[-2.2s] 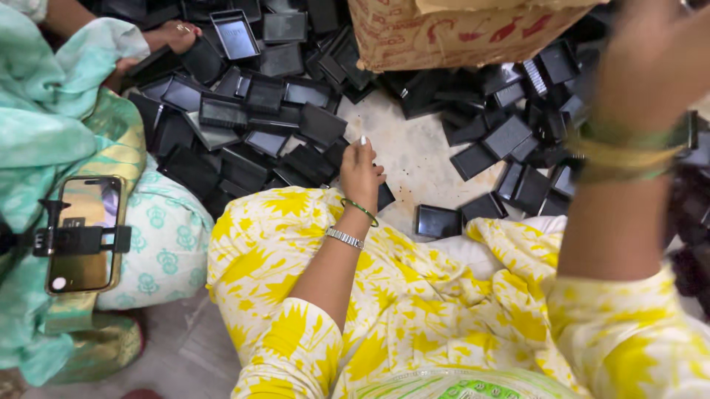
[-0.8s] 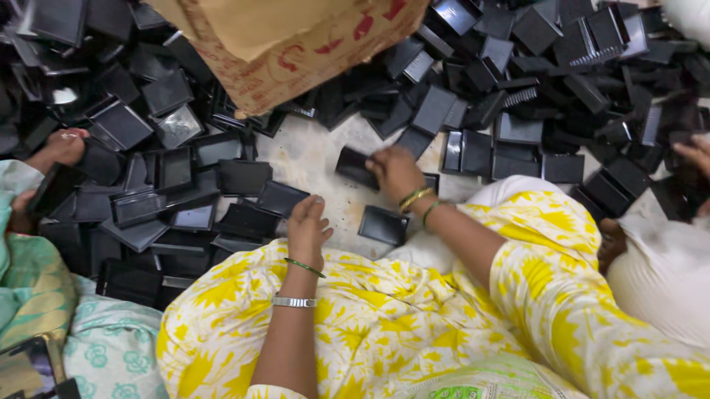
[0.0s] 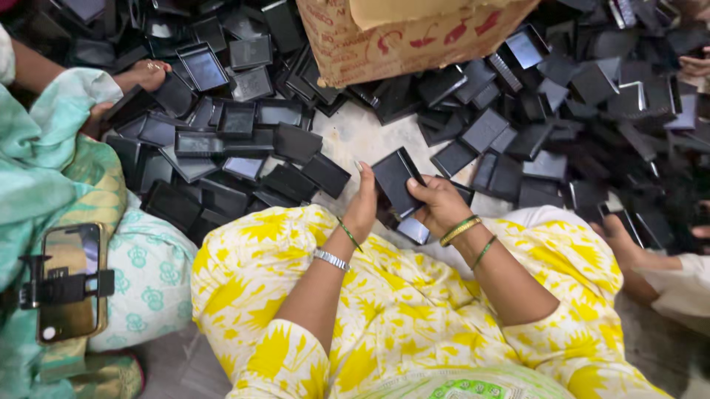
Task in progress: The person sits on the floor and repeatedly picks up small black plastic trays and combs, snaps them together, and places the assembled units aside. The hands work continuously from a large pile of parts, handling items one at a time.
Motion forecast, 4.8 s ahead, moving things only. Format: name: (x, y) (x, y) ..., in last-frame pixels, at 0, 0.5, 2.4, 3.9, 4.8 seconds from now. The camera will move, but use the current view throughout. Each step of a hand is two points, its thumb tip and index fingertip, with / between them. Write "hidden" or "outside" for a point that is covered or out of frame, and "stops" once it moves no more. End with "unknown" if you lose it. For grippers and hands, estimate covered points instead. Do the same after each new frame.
black plastic tray: (414, 229) (414, 229) (414, 229) (374, 191) (406, 160)
black plastic tray: (384, 208) (381, 182) hidden hidden hidden
black plastic comb case: (397, 181) (421, 160) hidden hidden hidden
black plastic comb case: (461, 193) (461, 193) (461, 193) (388, 193) (414, 160)
left hand: (361, 166)/(396, 173) (364, 161)/(385, 167) (350, 170)/(347, 164) (369, 177)/(367, 164) (375, 165)/(376, 160)
right hand: (410, 179)/(397, 182) (434, 167)/(428, 155) (419, 165)/(437, 144) (393, 186)/(391, 177) (437, 168)/(442, 135)

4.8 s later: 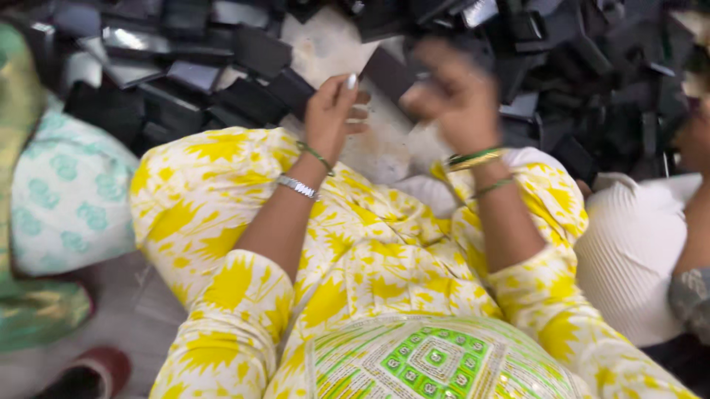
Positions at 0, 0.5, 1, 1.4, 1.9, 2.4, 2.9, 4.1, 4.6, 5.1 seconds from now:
black plastic tray: (293, 91) (293, 91) (324, 83) (371, 92) (333, 97) (348, 116) (364, 98) hidden hidden hidden
curved black plastic tray: hidden hidden hidden hidden (386, 104) (372, 74) stops
black plastic tray: hidden hidden hidden hidden hidden (414, 153) (414, 153) (414, 153) (343, 113) (338, 107)
black plastic comb case: hidden hidden hidden hidden hidden (422, 98) (395, 98) hidden hidden hidden
left hand: (352, 88)/(354, 82) (354, 65)/(354, 64) (305, 73)/(291, 56) (319, 87)/(309, 77) (326, 80)/(340, 100) (341, 88)/(333, 79) (368, 93)/(349, 65) (335, 79)/(331, 78) (346, 86)/(351, 100) (314, 75)/(328, 71)

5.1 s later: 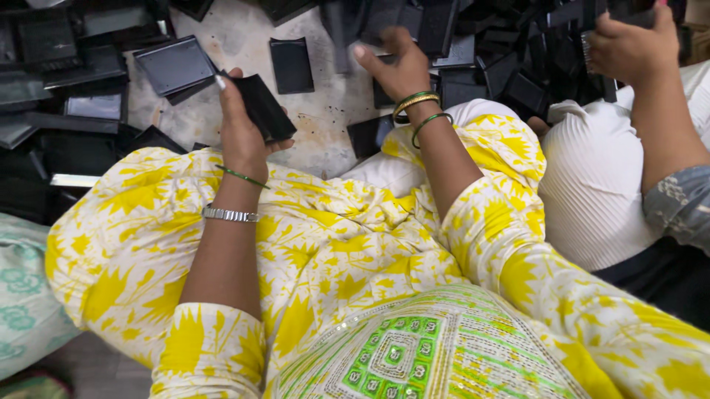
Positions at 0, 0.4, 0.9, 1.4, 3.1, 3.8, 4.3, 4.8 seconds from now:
black plastic tray: (342, 33) (283, 43) (283, 43) (283, 43) (283, 43) (283, 43) (283, 43) (305, 68)
black plastic tray: (262, 107) (275, 94) (289, 87) (287, 82) hidden hidden hidden hidden
black plastic tray: (369, 135) (369, 135) (369, 135) (369, 135) (369, 135) (327, 118) (294, 105) (262, 107)
black plastic comb case: hidden (365, 59) (302, 79) (299, 76) hidden hidden hidden hidden
left hand: (223, 81)/(241, 70) (272, 84)/(247, 66) (297, 87)/(271, 54) (297, 83)/(276, 50) (235, 70)/(229, 70) (271, 95)/(264, 89) (310, 102)/(283, 73) (237, 76)/(235, 71)
right hand: (357, 62)/(389, 30) (353, 77)/(361, 49) (323, 92)/(306, 67) (318, 96)/(306, 63) outside (345, 122)/(345, 106) (294, 60)/(299, 66) (313, 102)/(312, 96)

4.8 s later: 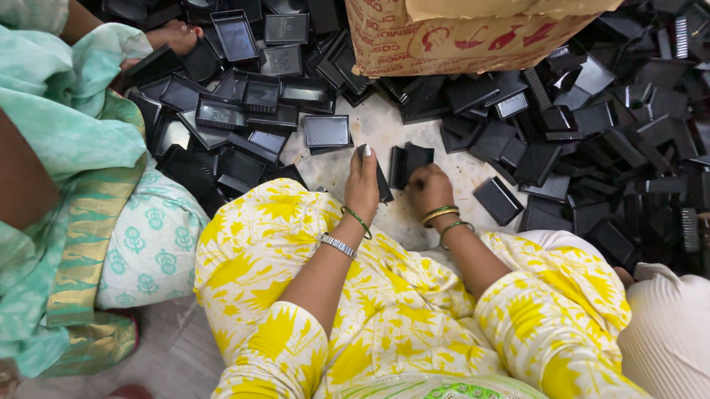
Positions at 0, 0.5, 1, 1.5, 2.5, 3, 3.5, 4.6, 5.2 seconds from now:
black plastic tray: (418, 162) (402, 170) (402, 170) (402, 170) (402, 170) (402, 170) (402, 170) (396, 176) (383, 184)
black plastic tray: (380, 181) (381, 183) (383, 183) (398, 175) (414, 184) hidden hidden hidden hidden
black plastic comb case: hidden hidden (452, 141) (451, 159) (420, 176) hidden hidden hidden hidden
black plastic comb case: hidden hidden hidden hidden hidden (469, 179) hidden (467, 171) (432, 185)
left hand: (367, 152)/(362, 147) (364, 153)/(359, 149) (366, 158)/(362, 155) (402, 164)/(389, 145) (397, 154)/(398, 150) (352, 150)/(348, 147) (364, 161)/(351, 153) (397, 153)/(392, 146) (388, 171)/(372, 157)
right hand: (410, 187)/(412, 183) (443, 149)/(465, 109) (461, 163)/(459, 130) (448, 169)/(454, 145) (434, 175)/(433, 157) unknown

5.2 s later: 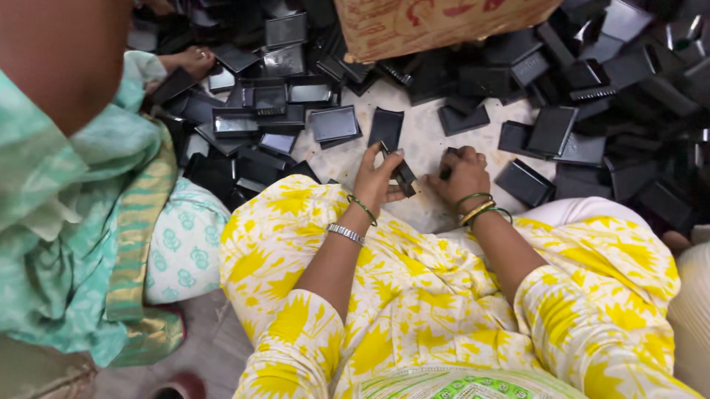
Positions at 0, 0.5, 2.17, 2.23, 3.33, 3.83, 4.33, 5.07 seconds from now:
curved black plastic tray: (385, 129) (385, 129) (385, 129) (385, 129) (382, 165) (395, 173) (383, 186) (400, 158)
black plastic comb case: (449, 164) (415, 161) hidden hidden hidden hidden hidden hidden
black plastic comb case: hidden hidden hidden hidden (456, 117) (426, 122) (404, 158) (410, 151)
left hand: (400, 155)/(384, 144) (405, 154)/(392, 136) (367, 134)/(361, 131) (368, 136)/(356, 133) (356, 137)/(364, 133) (377, 142)/(391, 152) (366, 150)/(388, 150) (387, 146)/(391, 134)
right hand: (432, 183)/(447, 163) (433, 160)/(421, 148) unknown

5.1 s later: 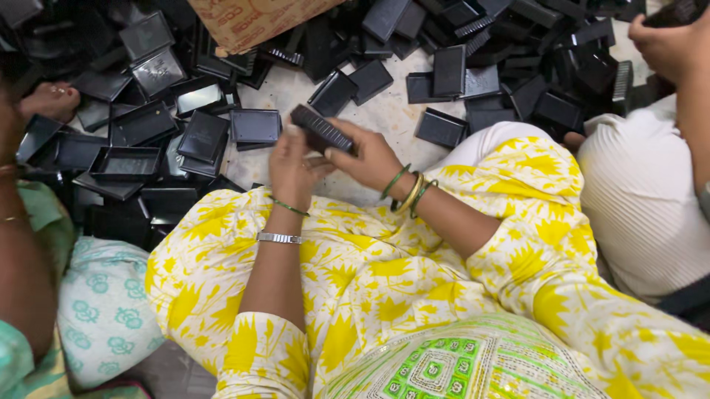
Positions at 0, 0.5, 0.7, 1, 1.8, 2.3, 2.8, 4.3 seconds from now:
glossy black plastic tray: (256, 126) (256, 126) (256, 126) (256, 126) (256, 126) (256, 126) (325, 124) (341, 132)
black plastic comb case: hidden hidden hidden hidden hidden (364, 152) (356, 157) (351, 132)
black plastic tray: (369, 81) (369, 81) (369, 81) hidden hidden hidden (359, 184) (359, 184)
left hand: (299, 131)/(301, 118) (253, 128)/(265, 117) (266, 132)/(268, 127) (294, 143)/(288, 134) (303, 129)/(289, 121) (301, 126)/(281, 120) (322, 124)/(327, 118) (341, 130)/(334, 119)

